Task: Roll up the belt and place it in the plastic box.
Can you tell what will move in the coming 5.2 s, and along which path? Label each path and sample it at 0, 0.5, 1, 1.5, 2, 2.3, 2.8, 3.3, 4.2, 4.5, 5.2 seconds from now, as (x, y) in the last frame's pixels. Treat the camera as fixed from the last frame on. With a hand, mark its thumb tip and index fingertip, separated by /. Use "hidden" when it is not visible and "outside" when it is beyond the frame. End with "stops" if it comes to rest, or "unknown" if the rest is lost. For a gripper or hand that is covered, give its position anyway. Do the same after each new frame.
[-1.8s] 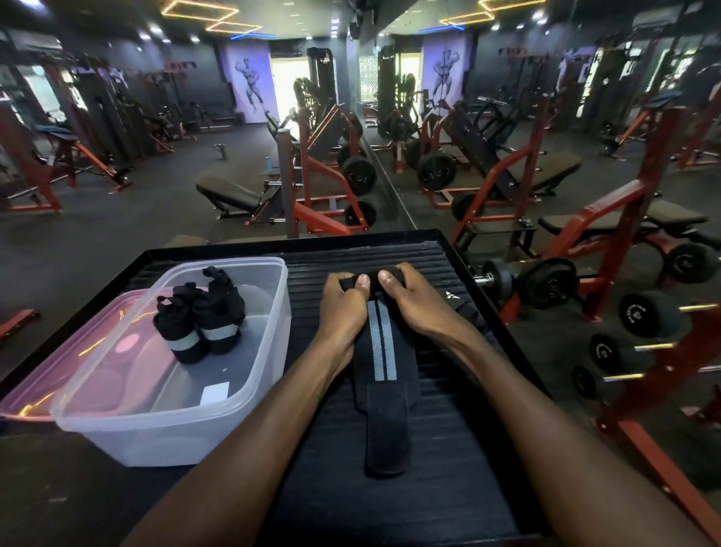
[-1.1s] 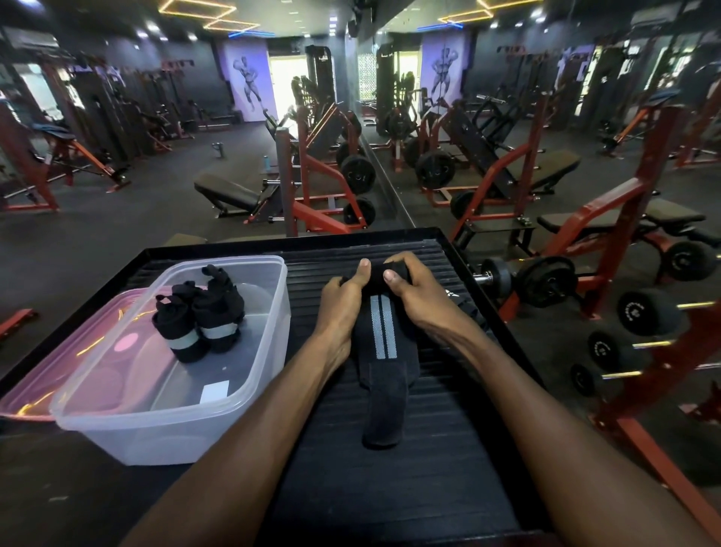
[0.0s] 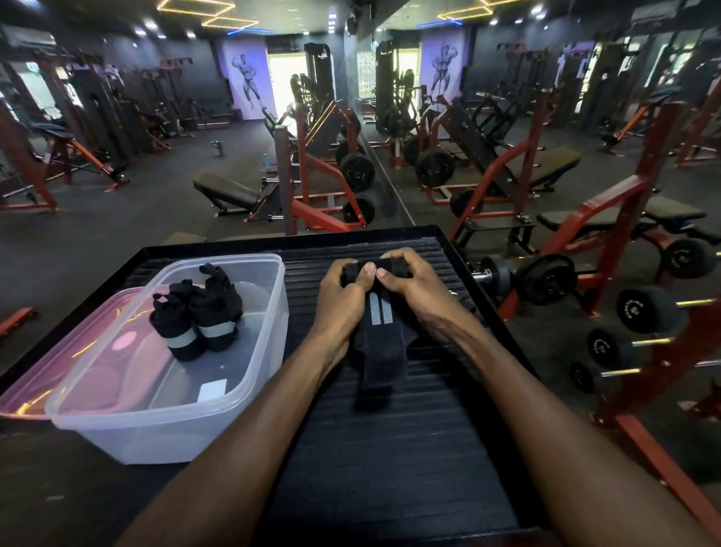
black wrist wrap with grey stripes: (380, 307) (380, 291) (378, 288) (377, 286) (375, 281) (378, 284) (380, 279) (377, 274) (379, 281) (369, 273) (277, 235)
left hand: (372, 265)/(373, 266) (374, 270)/(372, 268) (368, 269)/(370, 270) (373, 271)/(370, 268) (372, 270)/(372, 270) (374, 255)/(363, 272) (379, 260)/(377, 275) (376, 273)/(374, 265) (372, 292)/(361, 261) (367, 287)/(351, 251) (236, 221)/(249, 220)
right hand: (375, 269)/(377, 266) (379, 263)/(381, 269) (379, 265)/(381, 269) (376, 266)/(381, 268) (379, 262)/(383, 268) (379, 274)/(380, 265) (378, 278)/(380, 264) (383, 270)/(382, 260) (371, 306)/(382, 280) (366, 292)/(374, 272) (280, 253)/(295, 223)

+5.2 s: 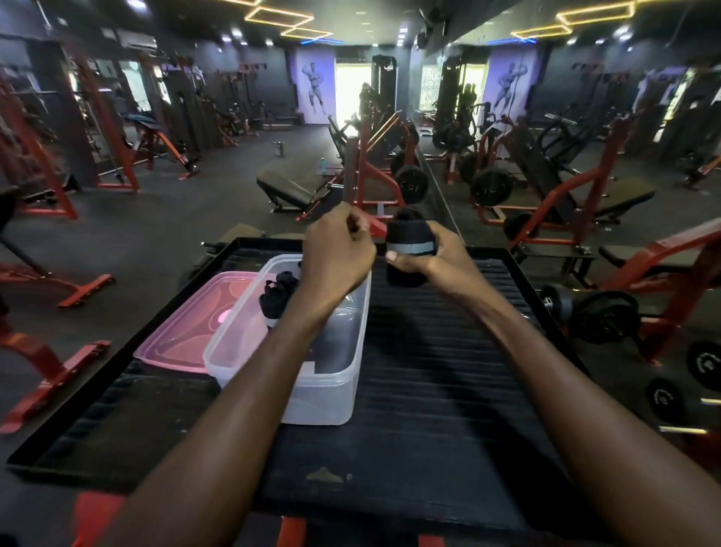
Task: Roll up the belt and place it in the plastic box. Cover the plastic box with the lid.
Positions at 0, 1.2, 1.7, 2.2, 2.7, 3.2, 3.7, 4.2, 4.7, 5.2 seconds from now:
black wrist wrap with grey stripes: (409, 248) (226, 339) (209, 351) stops
black wrist wrap with grey stripes: (526, 328) (526, 328) (523, 328) (494, 311) (416, 258) (318, 295) (312, 319) (312, 336) (321, 332) (299, 350)
left hand: (357, 230)/(368, 230) (259, 280)/(247, 264) (361, 271)/(359, 272) (353, 276)/(353, 282) (300, 261)/(304, 267) (265, 275)/(263, 275) (261, 305)/(252, 281) (268, 305)/(259, 282) (259, 277)/(263, 288) (259, 336)/(251, 340)
right hand: (387, 261)/(399, 236) (259, 331)/(269, 305) (471, 305)/(489, 289) (476, 327)/(487, 310) (385, 261)/(398, 242) (306, 303)/(314, 286) (306, 324)/(309, 306) (298, 337)/(305, 315) (302, 331)/(322, 279) (266, 298)/(282, 309)

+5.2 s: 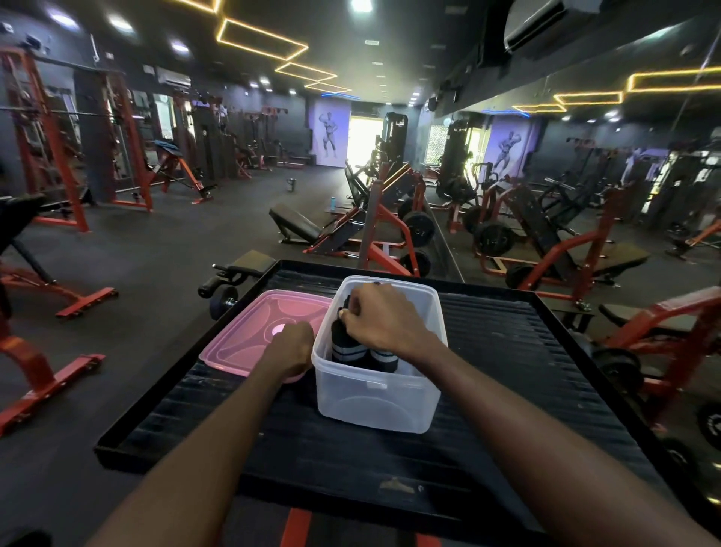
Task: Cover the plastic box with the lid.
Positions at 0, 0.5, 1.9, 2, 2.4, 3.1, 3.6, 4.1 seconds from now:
pink plastic lid: (265, 332) (310, 256) (387, 311) (388, 312) (389, 322) stops
left hand: (317, 351)/(307, 354) (305, 266)/(290, 259) (332, 298)/(318, 297) (332, 299)/(319, 299) (335, 310)/(324, 309) (336, 321)/(324, 315) (369, 281)/(347, 279) (375, 294)/(359, 288)
right hand: (346, 312)/(360, 324) (345, 315)/(350, 327) (415, 308)/(441, 294) (416, 310)/(443, 295) (418, 316)/(445, 301) (398, 319)/(422, 303) (391, 289)/(413, 269) (387, 299)/(409, 291)

